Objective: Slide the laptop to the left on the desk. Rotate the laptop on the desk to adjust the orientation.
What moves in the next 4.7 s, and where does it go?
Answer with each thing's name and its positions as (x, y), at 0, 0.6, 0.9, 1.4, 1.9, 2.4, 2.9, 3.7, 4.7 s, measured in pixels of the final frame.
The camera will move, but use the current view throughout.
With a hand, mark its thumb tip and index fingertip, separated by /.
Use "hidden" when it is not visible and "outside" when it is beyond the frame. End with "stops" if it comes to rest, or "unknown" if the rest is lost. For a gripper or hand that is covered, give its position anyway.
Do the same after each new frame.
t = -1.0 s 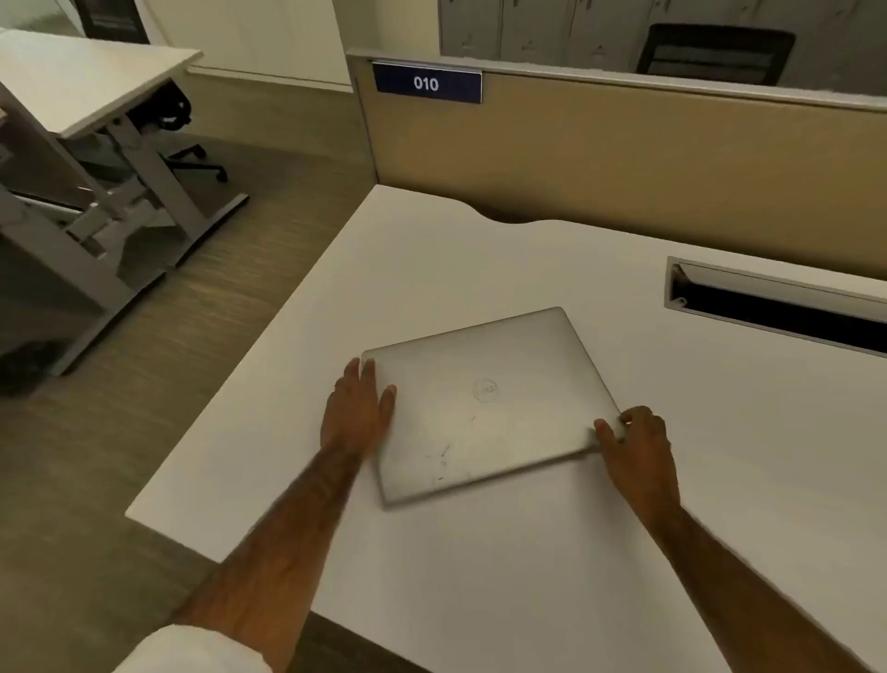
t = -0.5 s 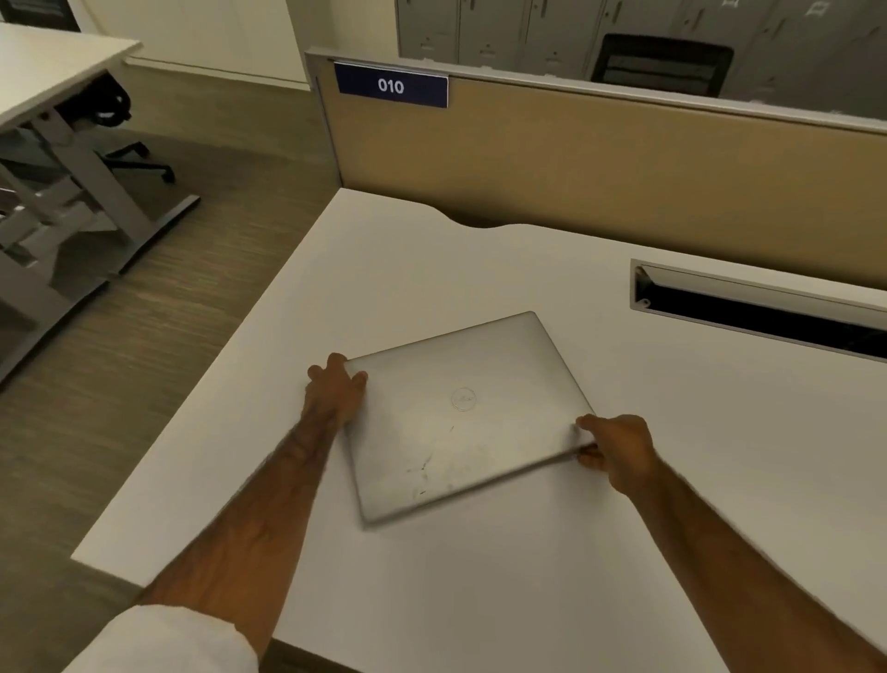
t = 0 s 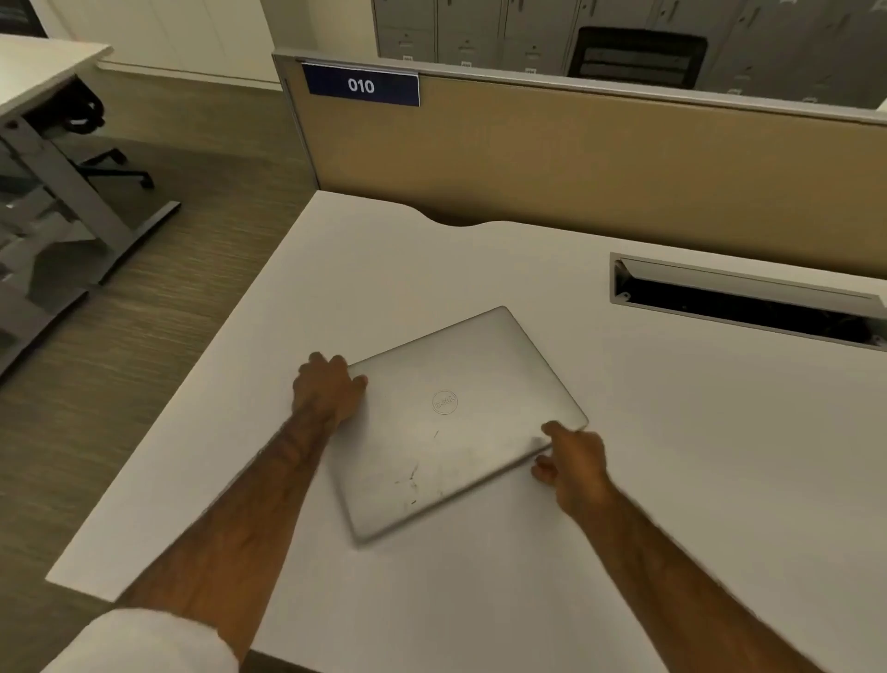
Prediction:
silver Dell laptop: (445, 408) (447, 411) (474, 423) (541, 436) (615, 457) (699, 469) (724, 474) (745, 478) (731, 478)
left hand: (361, 375)/(336, 368) (403, 368)/(399, 346) (420, 388)/(413, 365) (479, 425)/(465, 389) (547, 458)/(524, 416) (630, 492)/(609, 452) (654, 489)/(632, 449) (666, 413)/(645, 359) (660, 379)/(646, 343)
right hand: (540, 431)/(546, 433) (472, 460)/(478, 468) (511, 460)/(517, 468) (602, 486)/(603, 483) (683, 496)/(695, 502) (764, 487)/(774, 493) (790, 500)/(797, 504) (867, 625)/(876, 641) (868, 608)/(850, 598)

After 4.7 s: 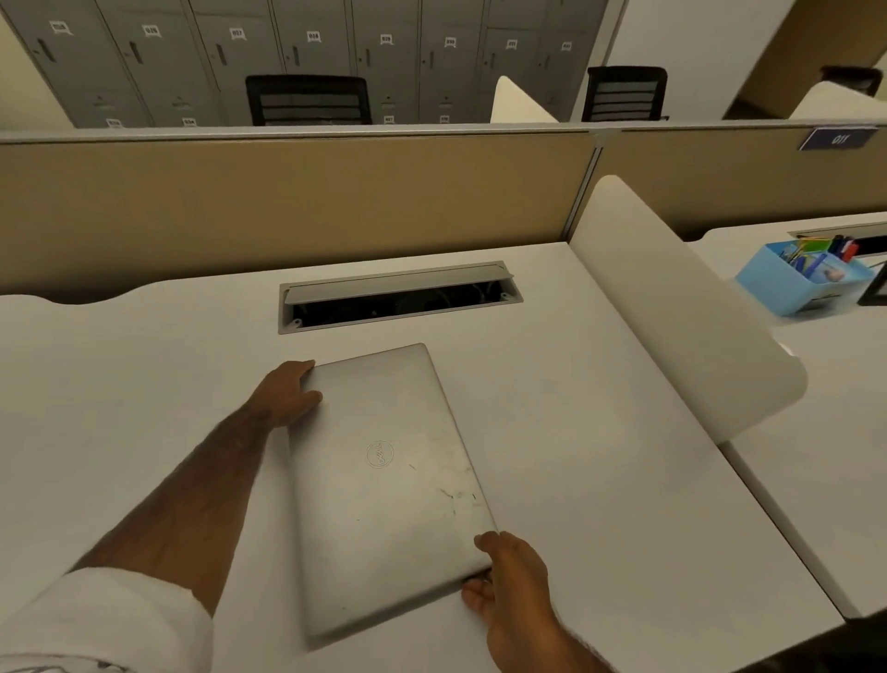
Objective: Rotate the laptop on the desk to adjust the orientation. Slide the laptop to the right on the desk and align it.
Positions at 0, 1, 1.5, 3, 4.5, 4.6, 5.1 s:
silver Dell laptop: (383, 466) (371, 467) (369, 468) (395, 443) stops
left hand: (317, 396)/(306, 365) (263, 478)/(233, 466) (239, 470)/(249, 469) (270, 511)/(275, 521) (301, 451)/(275, 455) (302, 451)/(279, 454) (312, 459)/(269, 446)
right hand: (472, 539)/(483, 529) (484, 427)/(481, 438) (471, 470)/(473, 480) (483, 391)/(486, 408) (482, 431)/(489, 431) stops

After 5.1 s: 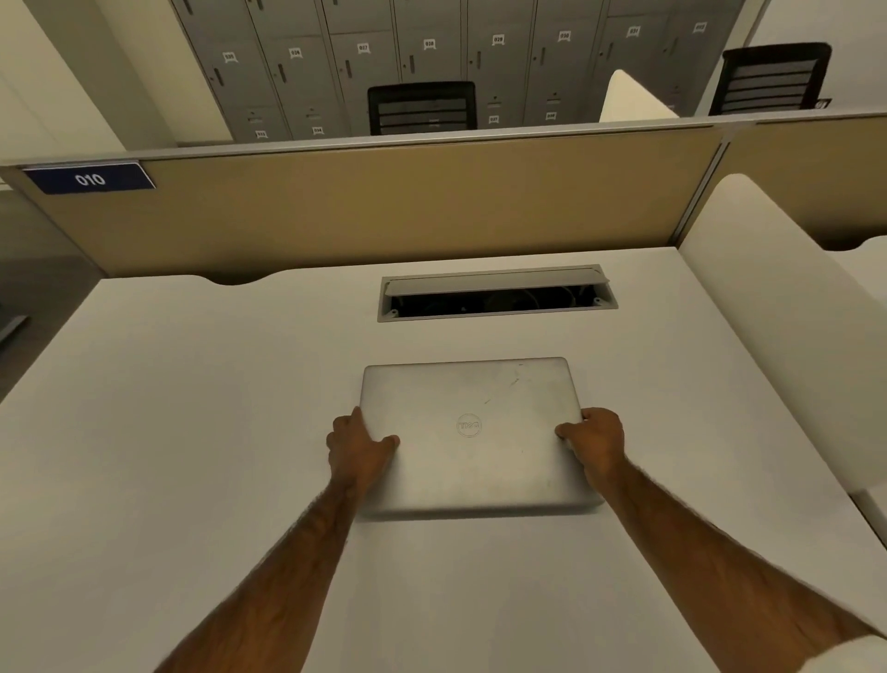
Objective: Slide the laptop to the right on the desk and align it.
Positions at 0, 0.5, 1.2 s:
left hand: (397, 437)/(361, 420) (398, 436)/(357, 415) (423, 448)/(395, 406)
right hand: (558, 436)/(564, 436) (558, 432)/(565, 431) (495, 449)/(506, 405)

